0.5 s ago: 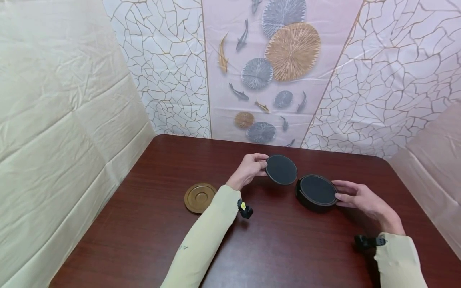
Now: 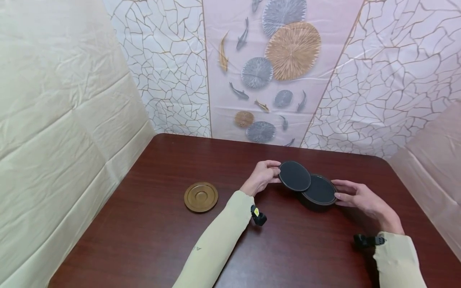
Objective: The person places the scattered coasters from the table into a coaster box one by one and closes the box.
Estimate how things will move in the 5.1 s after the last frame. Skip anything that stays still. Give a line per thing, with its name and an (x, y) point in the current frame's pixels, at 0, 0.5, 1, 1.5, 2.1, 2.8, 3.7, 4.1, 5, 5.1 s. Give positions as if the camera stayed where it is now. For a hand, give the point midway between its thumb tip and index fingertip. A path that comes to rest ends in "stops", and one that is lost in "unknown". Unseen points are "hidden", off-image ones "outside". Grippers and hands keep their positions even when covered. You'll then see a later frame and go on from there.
black round coaster: (295, 176) (309, 181) (317, 185) stops
left hand: (285, 167) (299, 172) (305, 176) (305, 178) (298, 176) (270, 175) (228, 178) (219, 184) (208, 187) (209, 187)

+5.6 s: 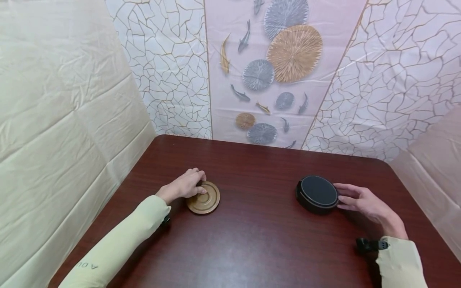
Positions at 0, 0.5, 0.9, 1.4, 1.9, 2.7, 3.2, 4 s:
brown wooden round lid: (203, 197) (207, 197) (213, 198) (227, 195) (245, 185) (271, 179) (289, 177) (311, 180)
left hand: (210, 186) (215, 184) (224, 186) (235, 182) (247, 169) (266, 166) (279, 168) (301, 173)

